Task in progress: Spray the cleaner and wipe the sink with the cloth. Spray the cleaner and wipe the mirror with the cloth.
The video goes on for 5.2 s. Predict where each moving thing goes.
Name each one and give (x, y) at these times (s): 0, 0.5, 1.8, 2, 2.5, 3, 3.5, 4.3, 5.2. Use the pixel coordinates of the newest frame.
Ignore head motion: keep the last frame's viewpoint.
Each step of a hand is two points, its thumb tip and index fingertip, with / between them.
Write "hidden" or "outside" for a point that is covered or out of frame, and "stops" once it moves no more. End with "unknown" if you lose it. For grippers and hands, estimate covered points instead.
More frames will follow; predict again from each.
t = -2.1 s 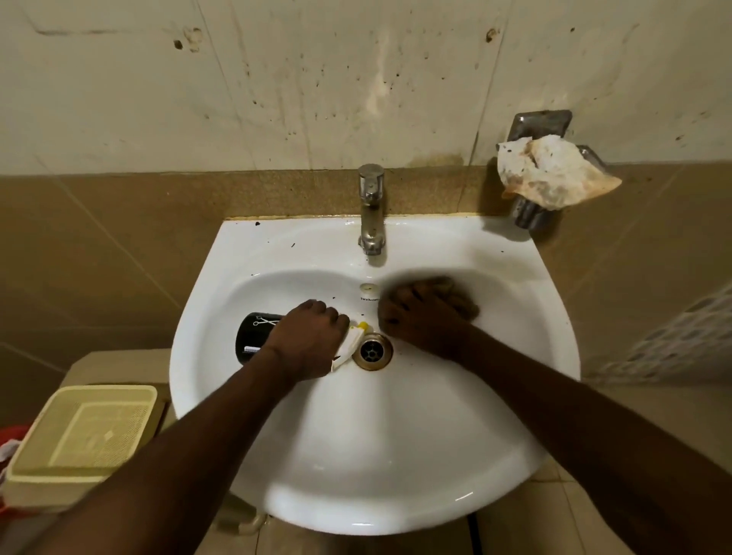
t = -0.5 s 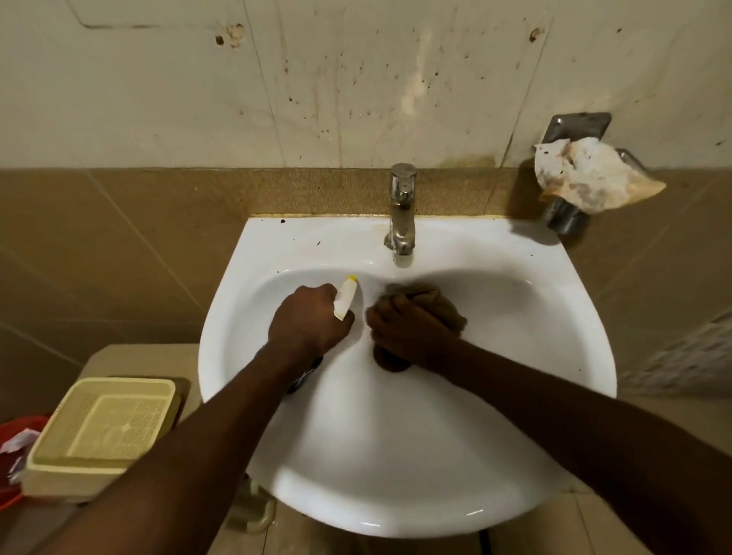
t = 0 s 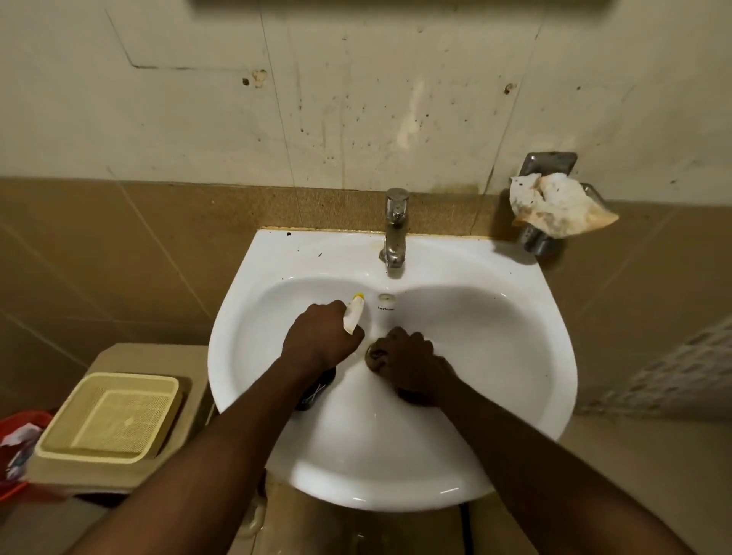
black spray bottle with scissors logo: (320, 382) (325, 360) hidden hidden hidden hidden hidden hidden hidden
brown cleaning cloth: (406, 372) (427, 353) hidden hidden hidden hidden hidden hidden hidden
left hand: (355, 320)/(340, 320) (386, 310)/(372, 312) unknown
right hand: (380, 360)/(380, 349) (416, 319)/(403, 306) unknown

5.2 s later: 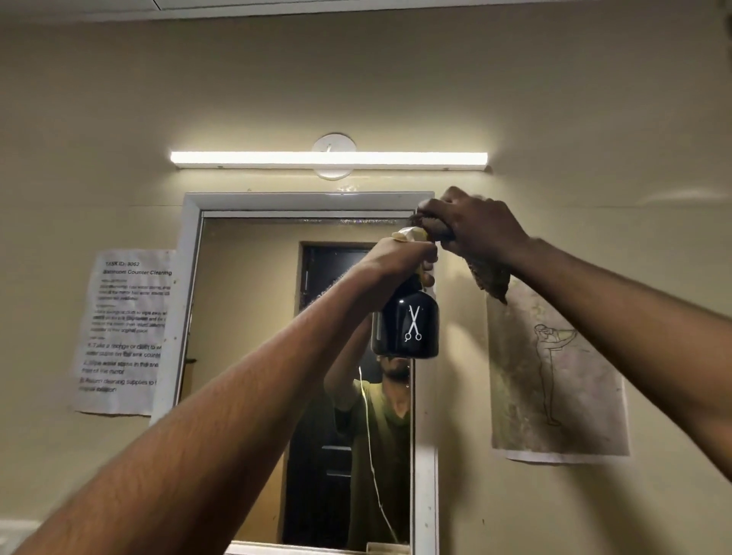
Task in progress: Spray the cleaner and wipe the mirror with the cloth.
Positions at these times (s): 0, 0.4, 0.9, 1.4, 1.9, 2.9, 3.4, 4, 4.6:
black spray bottle with scissors logo: (406, 311) (391, 360) (391, 375) (391, 395) (402, 430) (407, 471) (397, 501) (405, 539) outside
brown cleaning cloth: (471, 252) (472, 292) (473, 301) (466, 296) (473, 324) (463, 313) (464, 323) (464, 378) (476, 481)
left hand: (434, 258)/(433, 255) (429, 300)/(429, 301) (428, 316)/(427, 318) (424, 332)/(420, 337) (444, 362)/(437, 368) (441, 392)/(438, 401) (436, 417)/(430, 427) (434, 444)/(433, 452) (435, 504)/(440, 520)
right hand: (438, 236)/(421, 203) (432, 274)/(423, 253) (431, 288)/(422, 267) (439, 283)/(426, 249) (430, 308)/(423, 280) (429, 295)/(431, 274) (433, 307)/(434, 284) (429, 344)/(436, 330) (437, 450)/(440, 437)

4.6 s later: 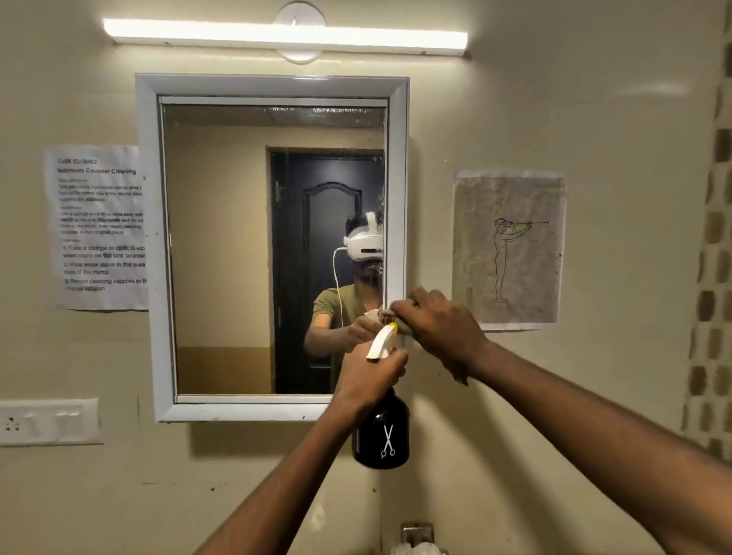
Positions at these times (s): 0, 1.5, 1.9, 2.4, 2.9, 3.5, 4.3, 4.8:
black spray bottle with scissors logo: (382, 418) (336, 528) (307, 525) (314, 522) (289, 528) (274, 527) (264, 522) (257, 524)
brown cleaning cloth: (435, 338) (409, 403) (400, 409) (413, 418) (398, 421) (367, 444) (363, 427) (361, 432)
left hand: (402, 351)/(405, 362) (372, 456)/(359, 473) (345, 453)/(337, 462) (355, 458)/(347, 466) (329, 457)/(324, 466) (313, 459)/(308, 467) (295, 450)/(290, 461) (290, 452)/(284, 462)
right hand: (405, 318)/(407, 308) (400, 397)/(403, 387) (398, 406)/(386, 401) (406, 403)/(398, 400) (379, 410)/(368, 410) (336, 409)/(336, 409) (338, 413)/(336, 412) (326, 406)/(323, 403)

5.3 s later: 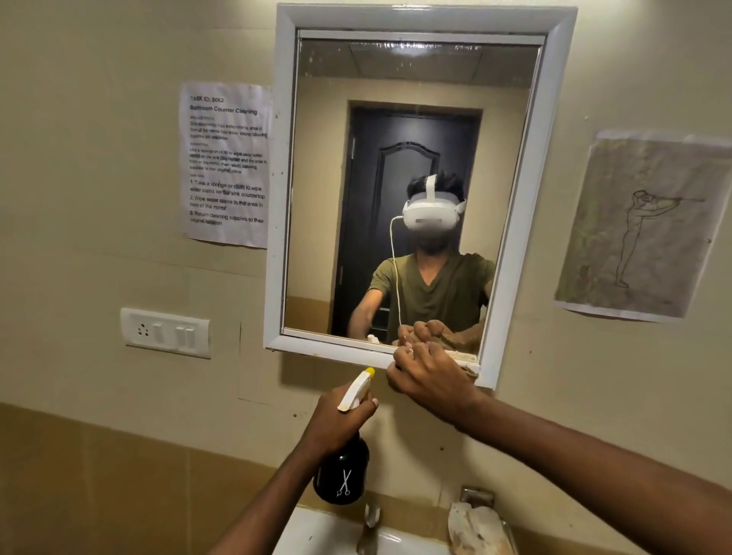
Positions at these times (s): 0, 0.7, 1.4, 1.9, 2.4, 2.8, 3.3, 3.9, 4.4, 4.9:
black spray bottle with scissors logo: (342, 459) (353, 454) (330, 455) (302, 455) (312, 439) (304, 441) (287, 434) (280, 425) (236, 425) (221, 418)
brown cleaning cloth: (435, 383) (460, 394) (427, 388) (429, 386) (406, 385) (409, 386) (389, 380) (384, 381) (363, 379) (336, 378)
left hand: (374, 401)/(366, 411) (385, 395)/(379, 403) (361, 394)/(353, 403) (339, 395)/(336, 408) (347, 384)/(337, 392) (339, 388)/(333, 398) (324, 381)/(317, 389) (316, 376)/(312, 389) (284, 380)/(281, 386) (266, 371)/(269, 377)
right hand: (410, 369)/(405, 361) (428, 369)/(425, 362) (393, 367)/(391, 356) (396, 371)/(390, 355) (372, 365)/(372, 354) (379, 368)/(373, 352) (362, 365)/(358, 353) (345, 357)/(345, 347) (325, 346)/(332, 344) (300, 353)/(303, 344)

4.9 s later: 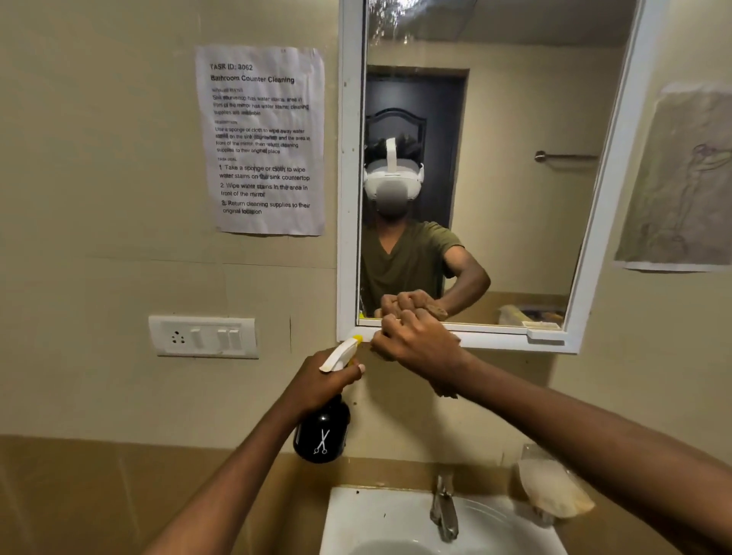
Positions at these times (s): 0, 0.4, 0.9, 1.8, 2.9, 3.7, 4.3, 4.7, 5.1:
black spray bottle with scissors logo: (324, 421) (319, 425) (312, 431) (302, 424) (281, 361) (271, 328) (285, 293) (293, 273) (296, 236)
brown cleaning cloth: (429, 363) (428, 362) (441, 358) (415, 365) (379, 375) (371, 342) (362, 244) (367, 288) (369, 258)
left hand: (364, 366)/(356, 371) (357, 369)/(352, 376) (351, 374)/(347, 379) (337, 366)/(330, 376) (325, 311)/(321, 323) (312, 268)/(311, 281) (316, 227)/(316, 236) (326, 210)/(330, 229) (337, 170)/(335, 190)
right hand: (383, 342)/(386, 333) (385, 340)/(387, 332) (403, 334)/(405, 331) (379, 344)/(374, 335) (346, 334)/(340, 321) (347, 297)/(346, 285) (340, 188)/(346, 183) (341, 225)/(343, 216) (338, 194)/(345, 183)

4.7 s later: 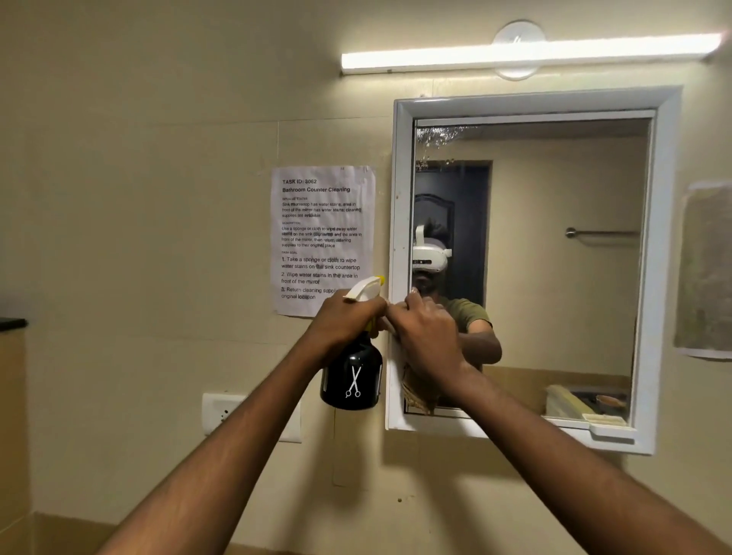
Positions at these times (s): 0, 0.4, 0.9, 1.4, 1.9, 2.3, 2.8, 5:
black spray bottle with scissors logo: (352, 363) (356, 328) (357, 303) (357, 269) (370, 268) (355, 252) (364, 228) (419, 114)
brown cleaning cloth: (417, 375) (419, 346) (419, 341) (407, 264) (416, 321) (412, 252) (412, 280) (414, 189)
left hand: (384, 305)/(385, 321) (393, 272)/(391, 286) (395, 251)/(392, 256) (390, 217)/(395, 218) (397, 218)/(398, 223) (384, 199)/(383, 201) (392, 177)/(392, 182) (471, 65)/(455, 88)
right hand: (393, 315)/(393, 305) (390, 287)/(396, 277) (390, 284)/(400, 280) (392, 200)/(396, 198) (391, 266)/(399, 258) (391, 190)/(396, 183) (391, 223)/(397, 219) (431, 116)/(436, 113)

